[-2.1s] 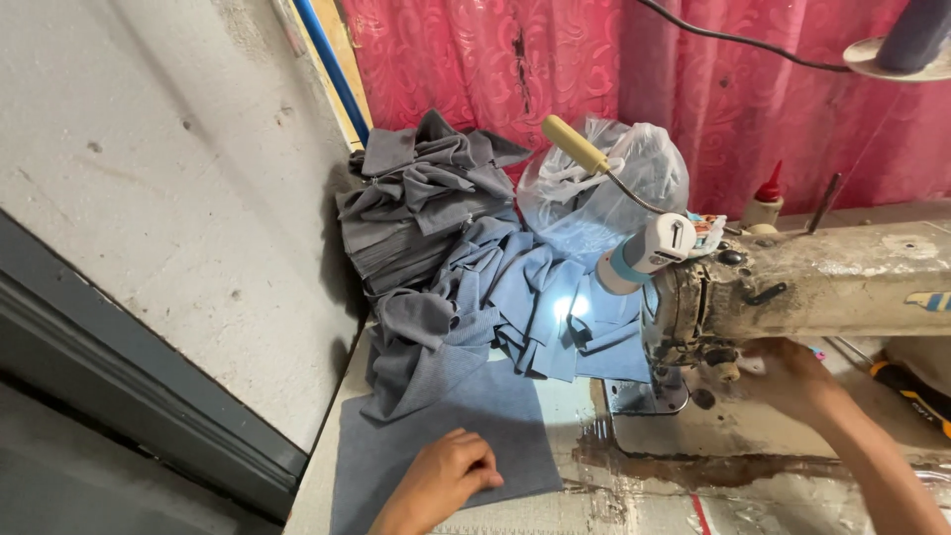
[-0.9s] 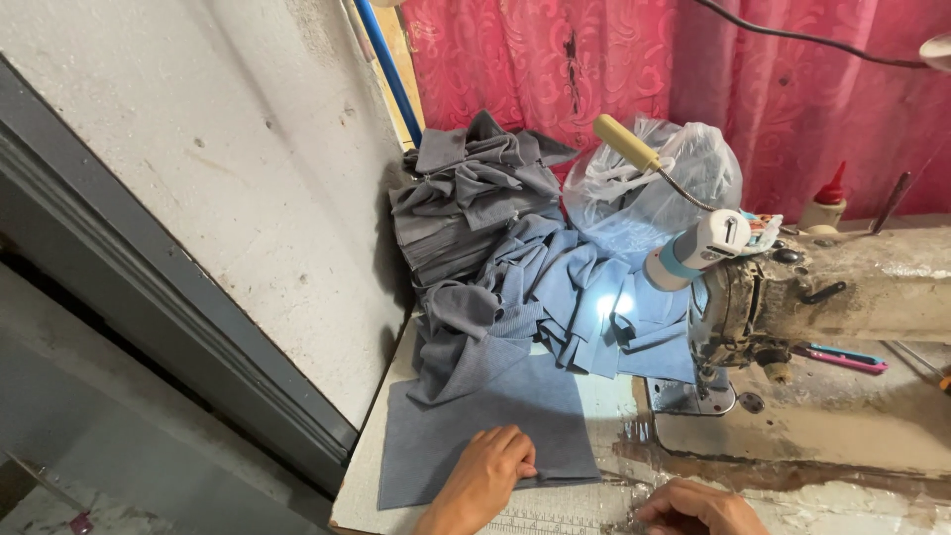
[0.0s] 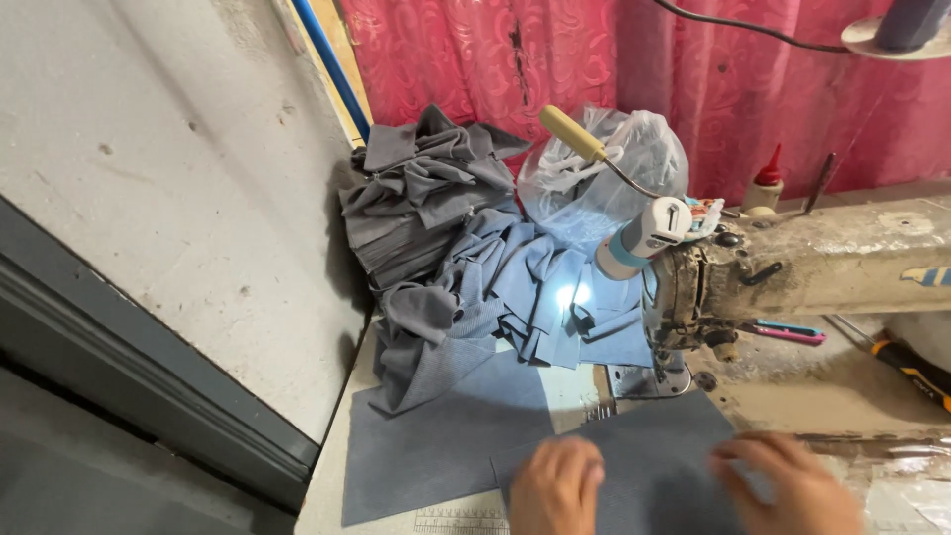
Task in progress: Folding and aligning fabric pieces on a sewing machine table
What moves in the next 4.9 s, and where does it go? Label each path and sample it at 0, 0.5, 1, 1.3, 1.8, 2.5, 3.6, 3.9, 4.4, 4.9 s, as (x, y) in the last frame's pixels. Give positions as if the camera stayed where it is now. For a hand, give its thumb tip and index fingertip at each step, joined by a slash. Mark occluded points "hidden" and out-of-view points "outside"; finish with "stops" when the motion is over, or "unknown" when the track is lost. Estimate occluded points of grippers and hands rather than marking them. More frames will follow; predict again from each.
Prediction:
grey-blue fabric piece: (642, 468) (636, 470) (738, 497) (754, 454) (735, 431) (752, 428) (673, 466) (668, 458) (668, 444) (666, 443)
left hand: (602, 469)/(592, 459) (644, 451)/(631, 427) (684, 501)/(691, 458) (680, 447)/(660, 429) (672, 399)/(643, 385) (676, 418)/(642, 409) (679, 453)/(671, 414) (669, 457)/(664, 415) (664, 441)/(666, 401) (664, 435)/(664, 395)
right hand: (715, 460)/(714, 445) (630, 480)/(636, 439) (790, 455)/(747, 441) (810, 423)/(813, 397) (817, 392)/(834, 357) (824, 390)/(834, 350) (691, 408)/(689, 382) (692, 421)/(689, 395) (689, 423)/(690, 388) (692, 418)/(689, 382)

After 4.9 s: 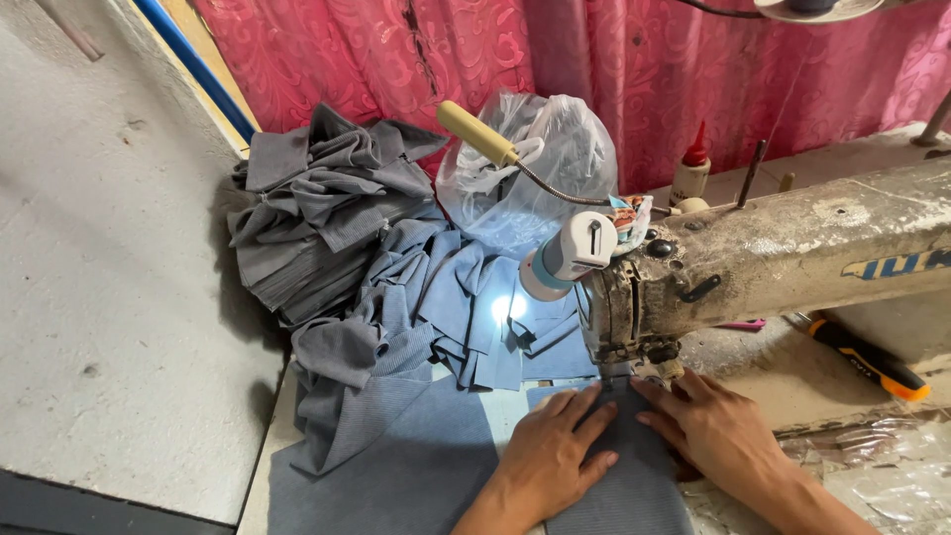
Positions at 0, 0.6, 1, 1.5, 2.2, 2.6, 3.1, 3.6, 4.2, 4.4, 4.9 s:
grey-blue fabric piece: (618, 461) (596, 441) (593, 411) (571, 367) (553, 371) stops
grey-blue fabric piece: (386, 481) (386, 481) (386, 481) (386, 481) (391, 490) (388, 491) (388, 488) (386, 488) (571, 490) (590, 501) (561, 496)
left hand: (616, 453)/(612, 405) (611, 493)/(612, 438) (593, 436)/(595, 386) (579, 377)/(581, 338) (469, 525)/(445, 522) (461, 527)/(445, 524) (448, 528)/(438, 516) (415, 502)/(405, 502) outside (596, 533)/(590, 526) (530, 504)/(517, 490)
right hand: (644, 419)/(637, 380) (661, 523)/(648, 493) (650, 464)/(639, 439) (666, 392)/(621, 374) (642, 390)/(623, 360) (617, 517)/(605, 496) outside outside (671, 490)/(657, 404) (760, 470)/(741, 426) (556, 495)/(562, 483)

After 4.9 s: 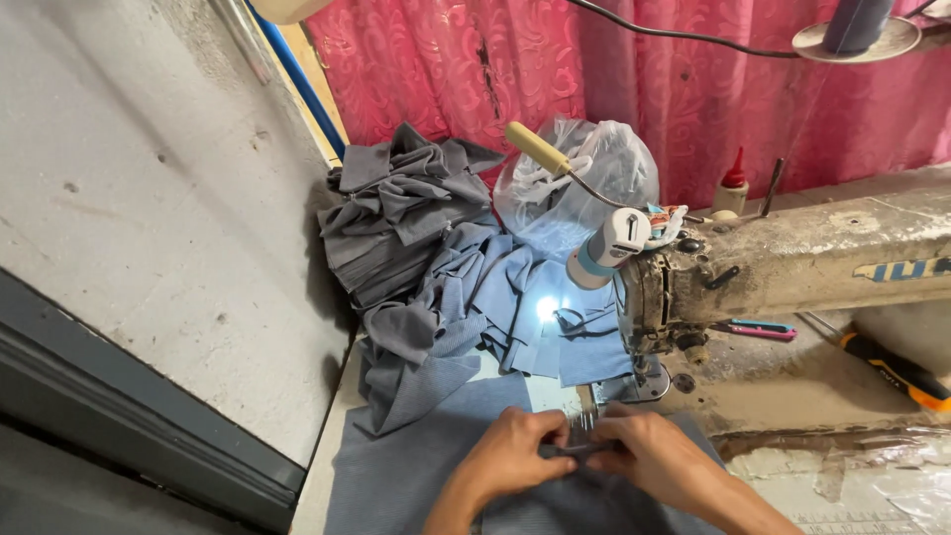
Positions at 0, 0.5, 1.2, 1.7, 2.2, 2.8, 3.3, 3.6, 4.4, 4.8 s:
grey-blue fabric piece: (594, 479) (676, 510) (701, 487) (660, 483) (650, 473) (652, 479) (680, 510) (654, 492) (642, 453) (645, 446)
left hand: (568, 465)/(558, 452) outside/(650, 534) (657, 481)/(608, 469) (614, 444)/(602, 421) (596, 446)/(605, 417) (599, 430)/(587, 431) (603, 493)/(589, 451) (595, 449)/(588, 429) (611, 405)/(607, 389) (655, 453)/(643, 406)
right hand: (592, 464)/(598, 455) outside/(763, 525) (773, 435)/(757, 398) (697, 441)/(692, 420) (678, 420)/(674, 403) (693, 418)/(685, 411) (749, 471)/(746, 450) (687, 442)/(689, 429) (676, 409)/(675, 396) (678, 423)/(674, 391)

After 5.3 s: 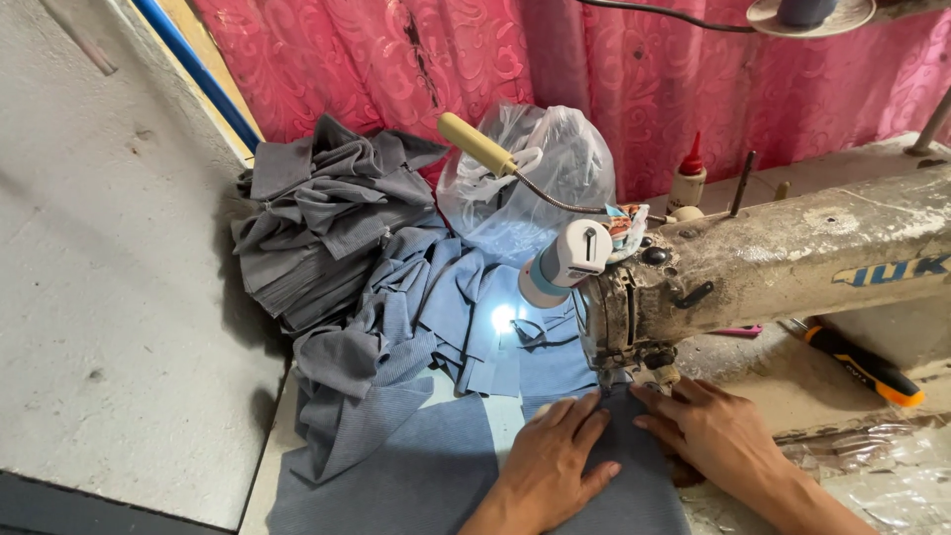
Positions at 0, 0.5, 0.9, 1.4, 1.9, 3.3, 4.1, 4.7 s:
grey-blue fabric piece: (615, 467) (601, 458) (594, 430) (582, 395) (555, 384) (547, 374) stops
grey-blue fabric piece: (386, 483) (386, 483) (386, 483) (386, 483) (386, 483) (586, 479) (654, 483) (639, 472)
left hand: (619, 465)/(605, 416) (625, 510)/(611, 454) (607, 493)/(601, 428) (586, 430)/(585, 373) (545, 435)/(544, 392) (594, 529)/(584, 519) outside (556, 510)/(537, 514)
right hand: (641, 427)/(637, 389) (657, 506)/(653, 486) (665, 494)/(656, 476) (648, 421)/(636, 408) (651, 392)/(654, 376) outside/(571, 462) (696, 504)/(694, 503) (696, 456)/(694, 446)

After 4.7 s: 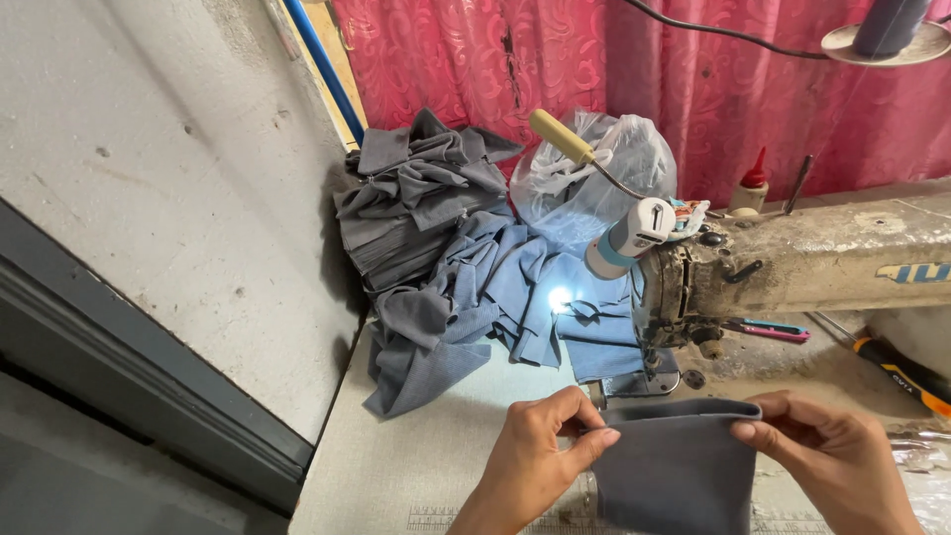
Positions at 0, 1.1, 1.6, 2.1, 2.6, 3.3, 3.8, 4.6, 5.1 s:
grey-blue fabric piece: (678, 467) (646, 445) (654, 433) (654, 434) (659, 432) (639, 403) (622, 373) (611, 369) (611, 369)
left hand: (615, 437)/(598, 438) (611, 399)/(603, 381) (662, 454)/(658, 403) (664, 451)/(658, 396) (662, 428)/(655, 378) (651, 443)/(653, 396) (636, 387)/(638, 350) (446, 375)/(412, 345) (497, 341)/(509, 338)
right hand: (740, 431)/(739, 424) (681, 405)/(695, 384) (678, 425)/(682, 387) (679, 425)/(682, 387) (682, 409)/(682, 372) (695, 456)/(683, 438) (702, 401)/(671, 389) (689, 377)/(678, 359) (699, 364)/(729, 368)

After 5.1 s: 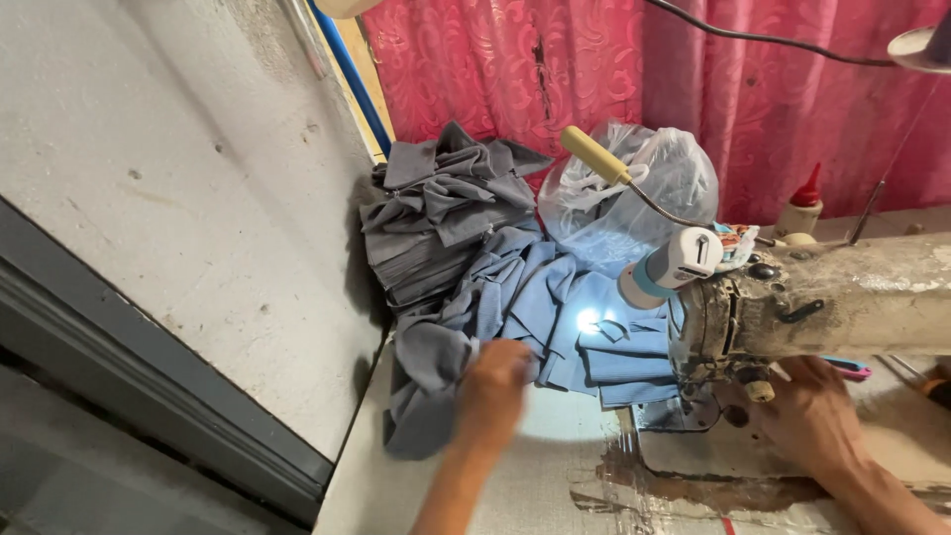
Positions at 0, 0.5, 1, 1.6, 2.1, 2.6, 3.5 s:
grey-blue fabric piece: (639, 394) (644, 382) (652, 376) (626, 365) (633, 374) stops
heap of blue-grey sewn fabric pieces: (526, 315) (524, 318) (523, 318) (523, 319) (529, 325) (526, 331) (526, 345)
left hand: (518, 363)/(531, 360) (659, 359)/(676, 360) (648, 360)/(658, 352) (583, 328)/(594, 324) (497, 394)/(498, 370) (559, 355)/(550, 359) (561, 466)/(566, 457)
right hand: (736, 392)/(770, 398) (779, 380)/(779, 366) (776, 379)/(788, 371) (775, 378)/(785, 372) (795, 382)/(791, 362) (707, 485)/(721, 469) (643, 446)/(654, 438)

